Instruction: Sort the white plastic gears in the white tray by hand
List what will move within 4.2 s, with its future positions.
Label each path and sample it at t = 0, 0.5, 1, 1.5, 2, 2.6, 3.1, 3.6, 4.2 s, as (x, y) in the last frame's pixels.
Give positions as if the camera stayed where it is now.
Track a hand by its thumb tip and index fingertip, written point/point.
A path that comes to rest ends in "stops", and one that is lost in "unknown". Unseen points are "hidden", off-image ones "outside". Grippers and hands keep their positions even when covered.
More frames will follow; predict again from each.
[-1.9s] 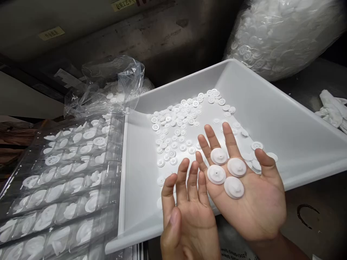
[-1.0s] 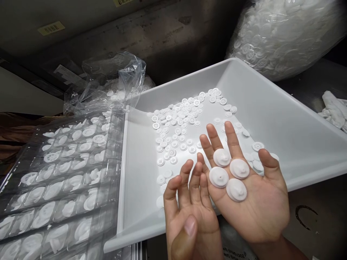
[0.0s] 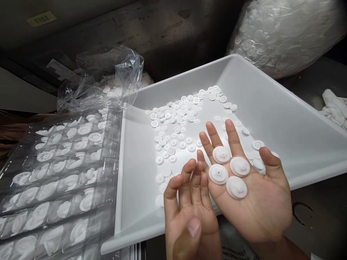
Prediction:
four white plastic gears: (229, 171) (229, 171) (231, 173) (232, 175) (231, 174) (228, 172) (226, 171) (228, 170) (202, 190)
left hand: (198, 207)/(181, 178) (200, 208)/(179, 180) (199, 214)/(180, 183) (199, 212)/(181, 184) (202, 211)/(181, 183) (201, 211)/(182, 180) (201, 208)/(183, 179) (187, 198)/(182, 168) (188, 167)/(210, 151)
right hand: (267, 142)/(232, 120) (267, 142)/(235, 119) (265, 142)/(229, 118) (267, 146)/(232, 120) (265, 144)/(230, 119) (256, 145)/(225, 120) (255, 144)/(224, 120) (259, 144)/(229, 120) unknown

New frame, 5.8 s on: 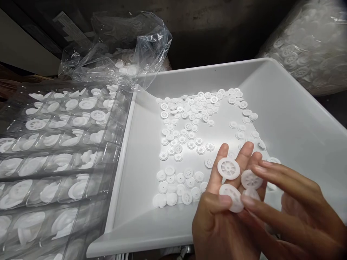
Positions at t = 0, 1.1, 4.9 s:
left hand: (226, 189)/(228, 145) (224, 189)/(224, 141) (232, 188)/(236, 146)
right hand: (248, 205)/(248, 199) (258, 198)/(257, 174) unknown

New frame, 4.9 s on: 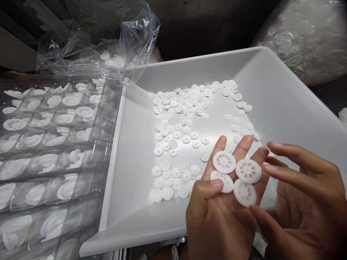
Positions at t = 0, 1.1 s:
left hand: (224, 180)/(228, 137) (214, 172)/(225, 135)

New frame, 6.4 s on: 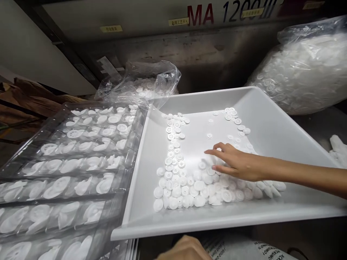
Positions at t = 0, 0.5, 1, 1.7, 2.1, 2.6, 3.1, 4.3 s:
handful of white plastic gears: hidden (208, 194) (226, 186) (213, 181) (219, 182) (220, 184) (220, 180) (217, 177)
right hand: (211, 171)/(204, 156) (204, 209)/(204, 201) (216, 198)/(220, 196) (219, 180)/(203, 164) (229, 168)/(217, 169) (225, 175)/(215, 159) (227, 163)/(220, 151) (229, 169)/(223, 156)

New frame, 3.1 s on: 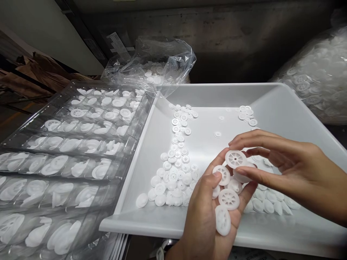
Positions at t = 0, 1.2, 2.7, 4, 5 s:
handful of white plastic gears: (227, 189) (223, 185) (221, 185) (218, 184) (218, 186)
left hand: (221, 165)/(230, 147) (214, 166)/(219, 147) (206, 167)/(209, 149) (203, 167)/(208, 149) (205, 165)/(213, 149)
right hand: (239, 172)/(232, 155) (239, 179)/(233, 161) (245, 163)/(237, 142) (264, 185)/(301, 196) (228, 204)/(219, 187)

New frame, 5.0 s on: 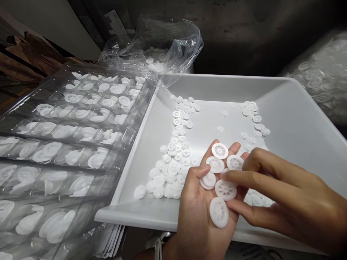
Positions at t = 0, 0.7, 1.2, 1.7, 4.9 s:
left hand: (208, 159)/(216, 143) (209, 157)/(215, 140) (205, 158)/(213, 142) (207, 159)/(217, 139) (195, 153)/(209, 138)
right hand: (232, 199)/(223, 182) (246, 167)/(240, 149) (250, 161)/(243, 144) (258, 202)/(257, 212) (262, 177)/(251, 173)

